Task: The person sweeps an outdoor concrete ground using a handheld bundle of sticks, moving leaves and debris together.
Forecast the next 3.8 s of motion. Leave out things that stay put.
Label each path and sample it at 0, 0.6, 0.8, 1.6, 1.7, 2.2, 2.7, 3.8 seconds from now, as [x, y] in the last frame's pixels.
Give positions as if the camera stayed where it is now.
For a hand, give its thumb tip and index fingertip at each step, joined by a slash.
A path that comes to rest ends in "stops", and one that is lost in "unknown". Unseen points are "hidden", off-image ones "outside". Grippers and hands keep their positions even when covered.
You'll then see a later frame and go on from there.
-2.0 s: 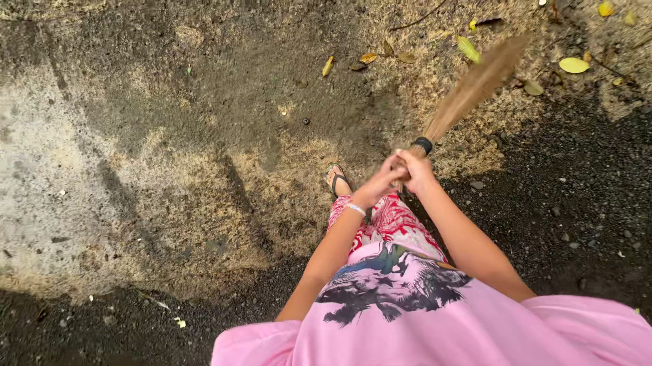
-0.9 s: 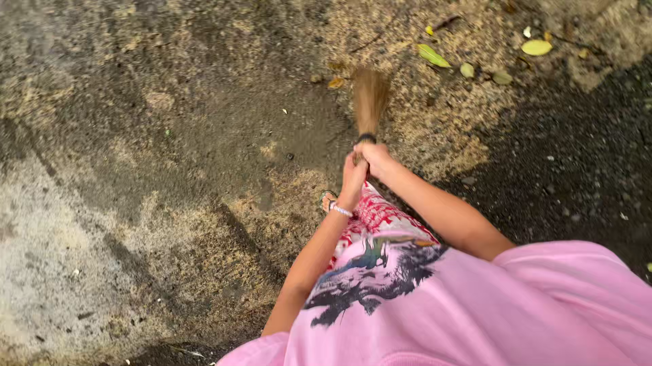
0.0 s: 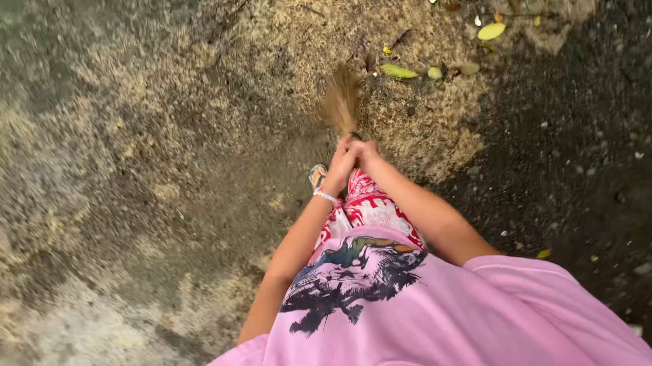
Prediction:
stick broom: [344, 110] [294, 157] [380, 100] [308, 128] [357, 85] outside outside outside
left hand: [355, 151]/[353, 137] [343, 172]/[336, 162] [408, 122]/[407, 116] [279, 176]/[283, 171] [285, 168]/[289, 164] [291, 172]/[296, 166] [302, 43]/[310, 48] outside
right hand: [345, 141]/[346, 145] [323, 170]/[321, 176] [399, 111]/[398, 116] [335, 138]/[339, 148] [386, 101]/[380, 103] [377, 27]/[376, 34] [377, 16]/[372, 25] outside

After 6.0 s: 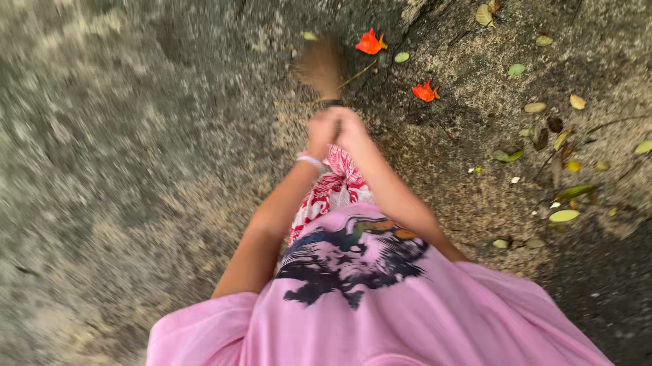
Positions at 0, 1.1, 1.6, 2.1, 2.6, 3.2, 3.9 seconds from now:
stick broom: [326, 79] outside outside [422, 54] [472, 30] [475, 101] [504, 31]
left hand: [335, 118]/[337, 113] [394, 54]/[393, 40] [409, 23]/[400, 7] [420, 116]/[415, 100] [430, 111]/[430, 90] [449, 174]/[444, 157] [480, 107]/[473, 94]
right hand: [331, 113]/[327, 113] [391, 34]/[388, 39] [405, 14]/[401, 17] [415, 97]/[409, 98] [429, 91]/[426, 92] [443, 154]/[439, 155] [466, 94]/[464, 96]

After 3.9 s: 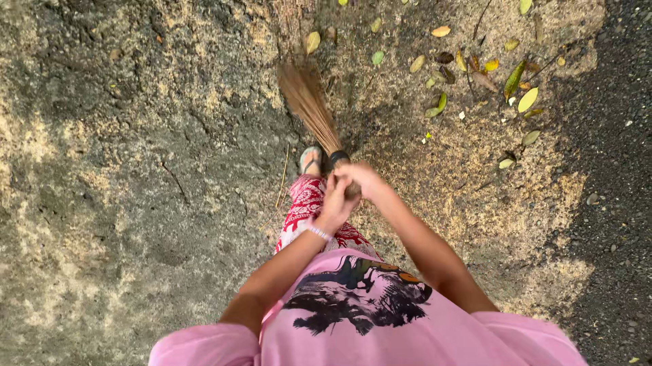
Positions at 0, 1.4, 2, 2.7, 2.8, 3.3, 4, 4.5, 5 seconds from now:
stick broom: [318, 122] [359, 40] [378, 88] [367, 23] [338, 48] outside outside [497, 61] [491, 29]
left hand: [350, 178]/[343, 165] [405, 26]/[393, 34] [411, 106]/[398, 105] [408, 67]/[385, 65] [389, 67]/[365, 76] outside outside [494, 84]/[487, 90] [474, 12]/[468, 26]
right hand: [338, 172]/[338, 171] [390, 28]/[389, 35] [405, 105]/[401, 108] [394, 70]/[394, 72] [377, 67]/[376, 72] outside outside [486, 97]/[474, 94] outside

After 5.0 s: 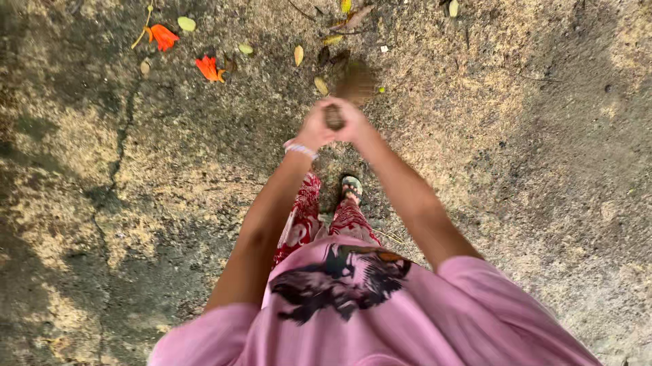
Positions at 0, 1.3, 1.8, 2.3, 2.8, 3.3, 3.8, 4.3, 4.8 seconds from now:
stick broom: [349, 91] [504, 23] outside outside outside outside outside outside outside
left hand: [327, 100]/[334, 100] [512, 83]/[492, 79] [466, 34]/[443, 42] outside outside outside outside outside outside
right hand: [324, 103]/[322, 108] [518, 68]/[495, 78] [469, 20]/[457, 31] outside outside outside outside outside outside

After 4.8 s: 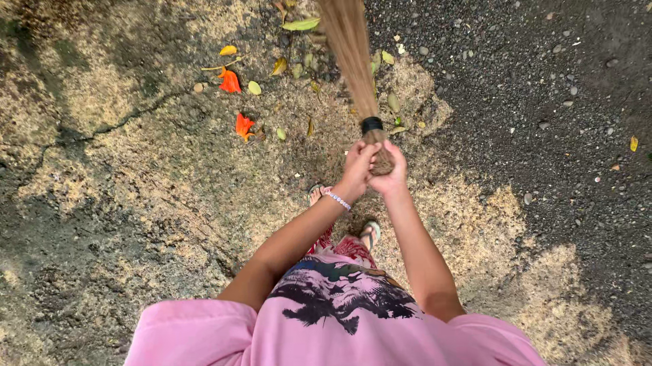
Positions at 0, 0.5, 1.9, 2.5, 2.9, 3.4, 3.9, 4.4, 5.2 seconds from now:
stick broom: [357, 76] [428, 172] [397, 31] [410, 80] [417, 93] [380, 107] [298, 193] [333, 73] [279, 89]
red-orange flower: [243, 126] [243, 126] [243, 126] [243, 126] [243, 126] [243, 126] [243, 126] [243, 126] [231, 103]
left hand: [376, 146]/[369, 146] [414, 180]/[414, 174] [416, 70]/[418, 74] [428, 107]/[432, 111] [442, 150]/[446, 151] [410, 144]/[406, 146] [359, 178]/[342, 179] [371, 100]/[363, 94] [331, 86]/[314, 89]
right hand: [385, 144]/[374, 142] [422, 172]/[417, 171] [431, 65]/[416, 69] [438, 104]/[432, 106] [457, 146]/[446, 150] [424, 139]/[409, 144] [336, 179]/[334, 186] [354, 101]/[355, 103] [322, 83]/[303, 88]

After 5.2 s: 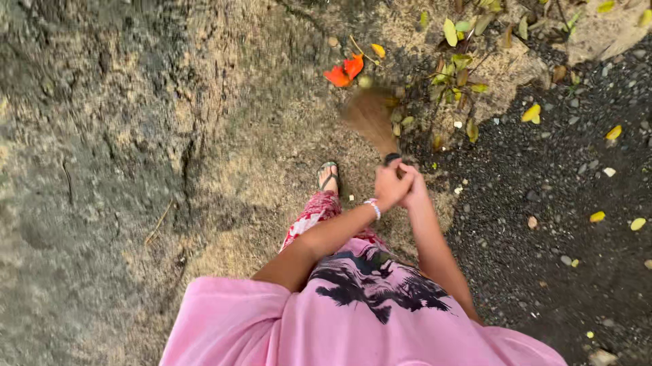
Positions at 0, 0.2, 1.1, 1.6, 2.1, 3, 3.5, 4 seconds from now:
stick broom: [379, 132] [440, 107] [437, 40] [356, 94] [512, 17] outside outside [493, 78]
red-orange flower: [354, 66] [354, 66] [422, 24] outside stops
red-orange flower: [337, 76] [362, 79] [362, 79] [362, 79] [413, 5] outside outside outside
left hand: [405, 173]/[395, 159] [396, 165]/[398, 147] [424, 89]/[415, 76] [406, 118]/[388, 113] [469, 91]/[457, 68] [451, 60]/[443, 48] [461, 3]/outside [449, 108]/[440, 116]
right hand: [404, 164]/[391, 152] [399, 151]/[392, 149] [420, 75]/[413, 76] [391, 113]/[384, 121] [464, 76]/[458, 78] [448, 50]/[440, 52] [455, 1]/[446, 7] [470, 89]/[455, 91]

